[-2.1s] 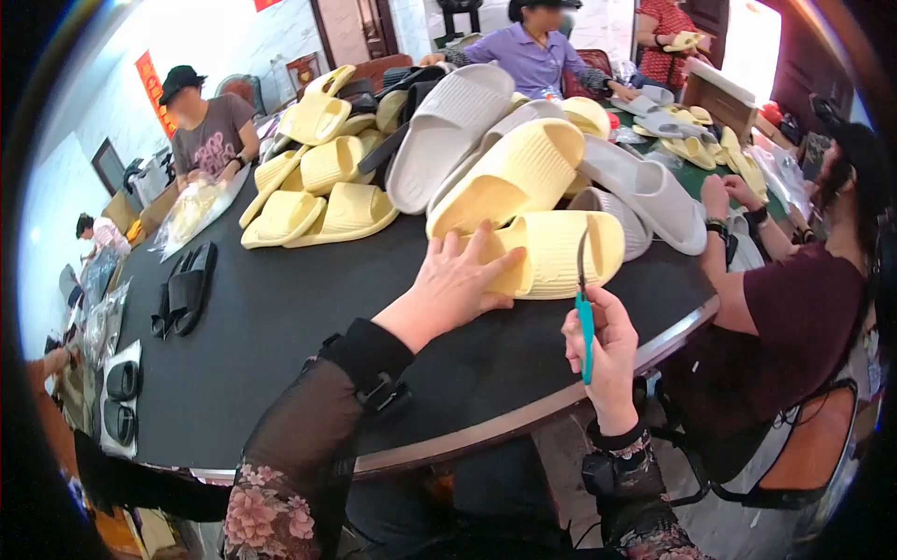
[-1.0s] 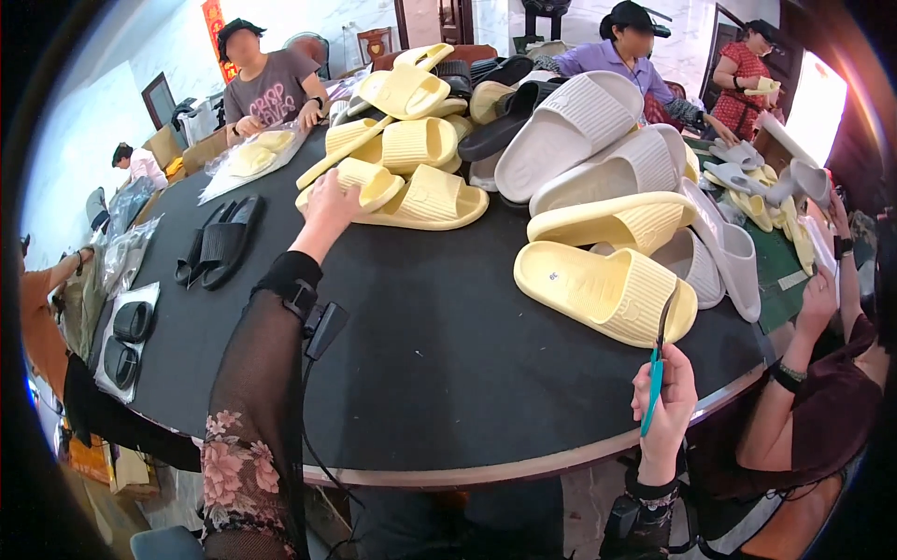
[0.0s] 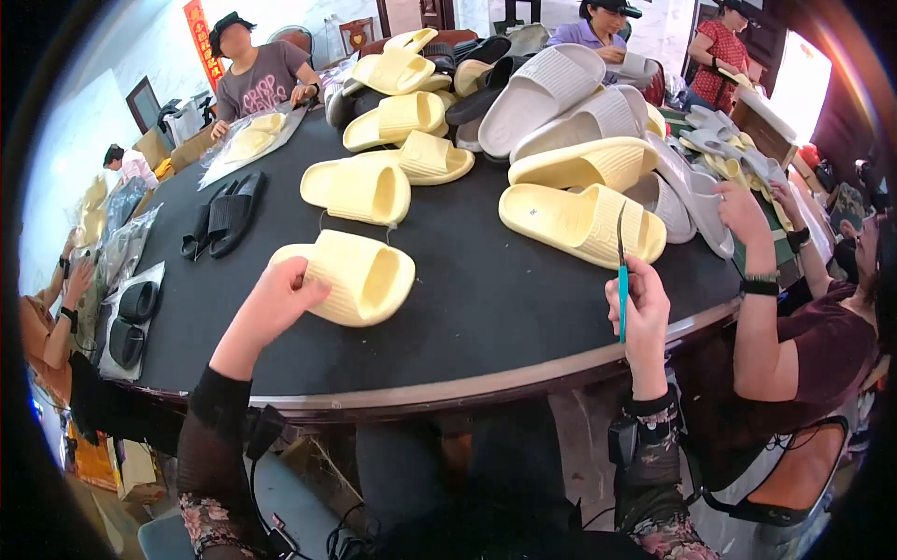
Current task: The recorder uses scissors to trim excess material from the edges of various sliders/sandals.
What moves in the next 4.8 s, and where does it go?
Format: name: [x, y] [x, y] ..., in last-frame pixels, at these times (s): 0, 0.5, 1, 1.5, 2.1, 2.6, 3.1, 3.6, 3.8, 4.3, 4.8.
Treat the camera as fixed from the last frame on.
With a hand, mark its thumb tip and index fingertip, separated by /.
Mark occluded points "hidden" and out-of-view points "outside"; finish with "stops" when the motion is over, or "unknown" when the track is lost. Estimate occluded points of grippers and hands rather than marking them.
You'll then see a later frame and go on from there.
teal-handled scissors: [622, 277] [541, 272] [498, 276] [478, 362] [444, 392] [433, 391] [436, 388] [437, 381] [437, 382] [438, 387] [440, 367]
pair of yellow slides: [350, 235] [350, 272] [359, 270] [343, 290] [324, 310] [331, 315] [337, 320] [335, 324] [334, 324] [336, 326] [343, 338]
left hand: [324, 286]/[319, 281] [322, 305]/[314, 293] [358, 250]/[347, 228] [334, 321]/[321, 280] [302, 354]/[282, 313] [313, 367]/[288, 324] [324, 381]/[291, 331] [330, 386]/[292, 337] [332, 394]/[292, 340] [336, 396]/[296, 340] [353, 404]/[314, 348]
right hand: [611, 287]/[623, 264] [523, 305]/[531, 245] [488, 309]/[491, 265] [473, 394]/[475, 339] [452, 422]/[452, 373] [443, 420]/[445, 373] [445, 418]/[447, 372] [447, 415]/[448, 367] [450, 414]/[452, 366] [447, 419]/[449, 371] [452, 403]/[453, 348]

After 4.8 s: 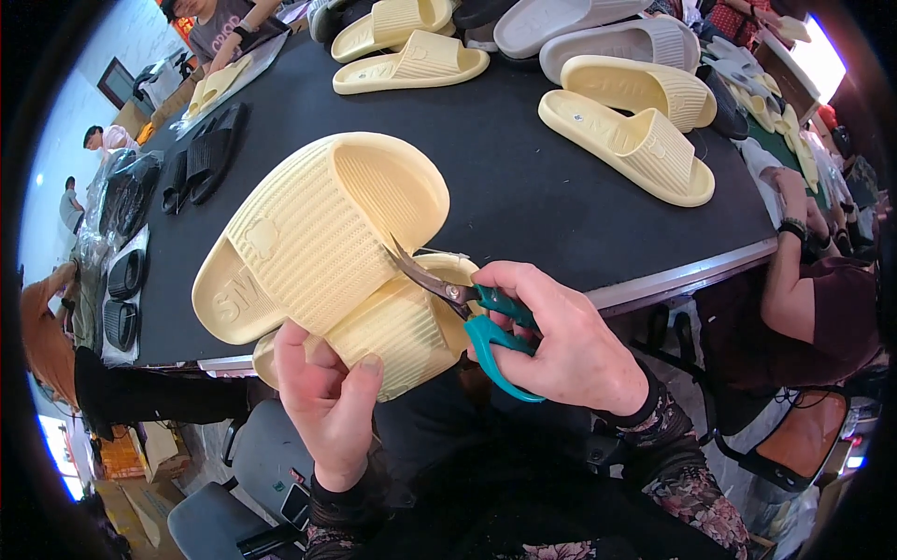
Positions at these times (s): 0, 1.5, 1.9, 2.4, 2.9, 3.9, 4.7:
teal-handled scissors: [471, 302] [477, 268] [478, 270] [482, 272] [539, 246] [685, 229] [566, 162]
pair of yellow slides: [343, 277] [360, 291] [361, 294] [362, 293] [354, 265] [612, 86] [602, 98]
pair of yellow slides: [217, 85] [217, 85] [217, 85] [217, 85] [217, 85] [217, 85] [292, 67]
left hand: [365, 359]/[308, 293] [388, 373]/[350, 315] [389, 374]/[353, 320] [390, 372]/[355, 310] [359, 341]/[340, 268] [621, 110]/[591, 67] [288, 109]/[271, 96]
right hand: [488, 347]/[487, 277] [484, 315]/[487, 247] [490, 312]/[492, 250] [491, 308]/[494, 252] [533, 280]/[543, 229] [665, 252]/[683, 202] [559, 203]/[553, 139]

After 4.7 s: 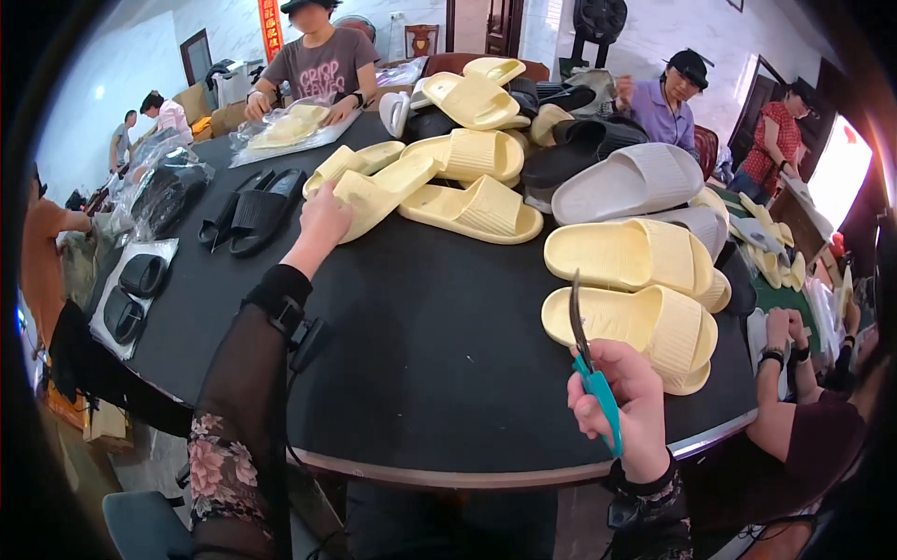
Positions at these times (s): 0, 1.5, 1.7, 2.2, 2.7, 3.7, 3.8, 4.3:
teal-handled scissors: [589, 372] [506, 324] [505, 324] [510, 329] [507, 327] [504, 320] [505, 316] [479, 458]
pair of yellow slides: [367, 182] [336, 261] [338, 274] [323, 264] [309, 270] [366, 394] [348, 406] [325, 423]
left hand: [345, 205]/[333, 183] [353, 297]/[324, 283] [349, 295]/[319, 282] [324, 269]/[314, 245] [335, 258]/[311, 261] [344, 400]/[354, 370] [325, 433]/[323, 388] [294, 464]/[277, 404]
right hand: [573, 405]/[584, 351] [494, 344]/[499, 317] [497, 344]/[500, 317] [497, 346]/[501, 315] [494, 349]/[500, 319] [495, 339]/[501, 317] [495, 338]/[502, 311] [479, 491]/[475, 440]

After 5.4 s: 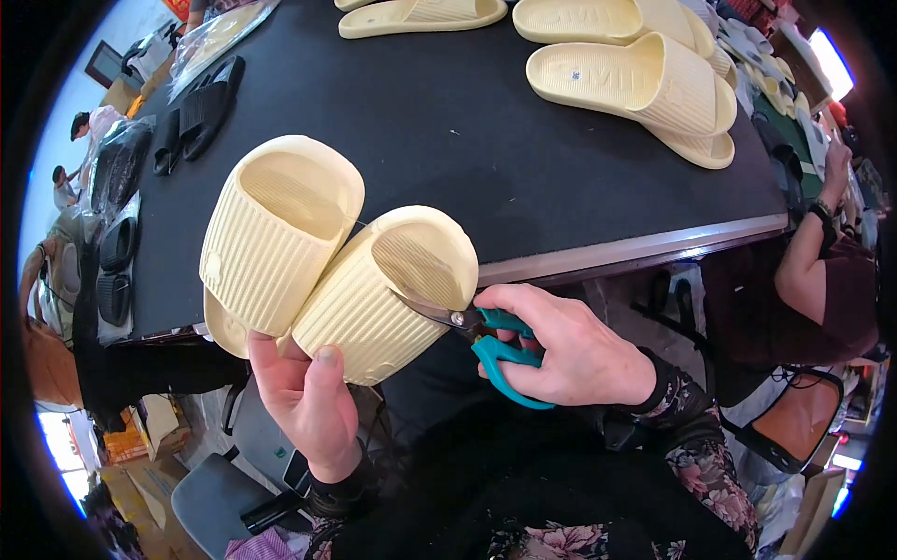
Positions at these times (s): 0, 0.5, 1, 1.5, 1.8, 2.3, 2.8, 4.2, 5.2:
teal-handled scissors: [476, 328] [473, 322] [475, 311] [464, 302] [454, 299] [442, 282] [443, 278] [451, 258] [571, 149]
pair of yellow slides: [334, 266] [340, 264] [351, 269] [356, 275] [350, 275] [353, 278] [357, 280] [357, 280] hidden
left hand: [321, 349]/[270, 292] [337, 351]/[277, 290] [349, 357]/[287, 290] [325, 351]/[302, 298] [313, 351]/[302, 303] [328, 352]/[317, 304] [344, 353]/[331, 304] [354, 351]/[341, 309] unknown
right hand: [500, 364]/[486, 301] [494, 362]/[485, 301] [496, 351]/[490, 290] [490, 345]/[485, 278] [481, 344]/[476, 274] [470, 335]/[462, 256] [469, 328]/[463, 253] [472, 307]/[472, 234] [565, 171]/[585, 140]

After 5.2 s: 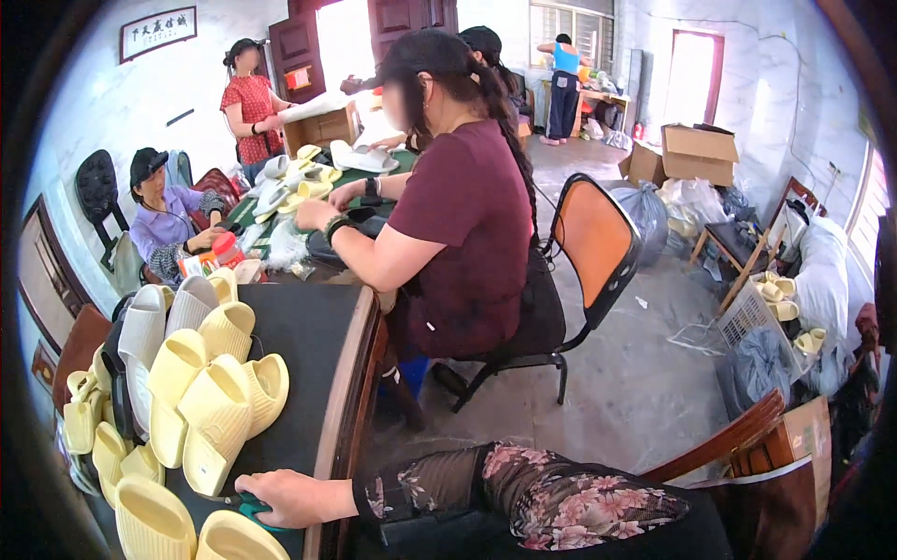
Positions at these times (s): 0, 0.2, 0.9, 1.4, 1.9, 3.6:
teal-handled scissors: [249, 504] [250, 506] [252, 512] [249, 508] [250, 505] [200, 551]
pair of yellow slides: hidden hidden [172, 328] [195, 338] [207, 359] [191, 379]
right hand: [262, 514]/[247, 490] [260, 517]/[242, 495] [270, 522]/[249, 497] [267, 520]/[253, 495] [268, 518]/[256, 496] outside/[414, 547]

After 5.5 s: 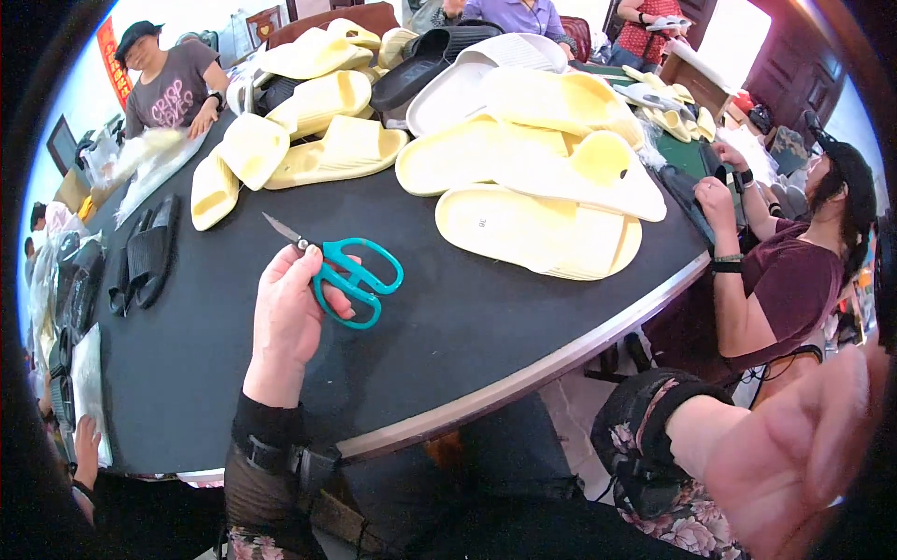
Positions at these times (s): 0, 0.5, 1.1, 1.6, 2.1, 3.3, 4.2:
teal-handled scissors: [331, 266] [339, 264] [347, 256] [350, 259] [342, 256] [345, 248] [357, 231]
pair of yellow slides: [238, 165] [238, 165] [238, 165] [238, 165] [238, 165] [245, 161] [288, 212]
left hand: [321, 243]/[333, 250] [324, 246]/[340, 252] [334, 239]/[344, 245] [344, 241]/[351, 246] [322, 239]/[333, 243] [248, 184]/[248, 181] [322, 290]/[320, 297]

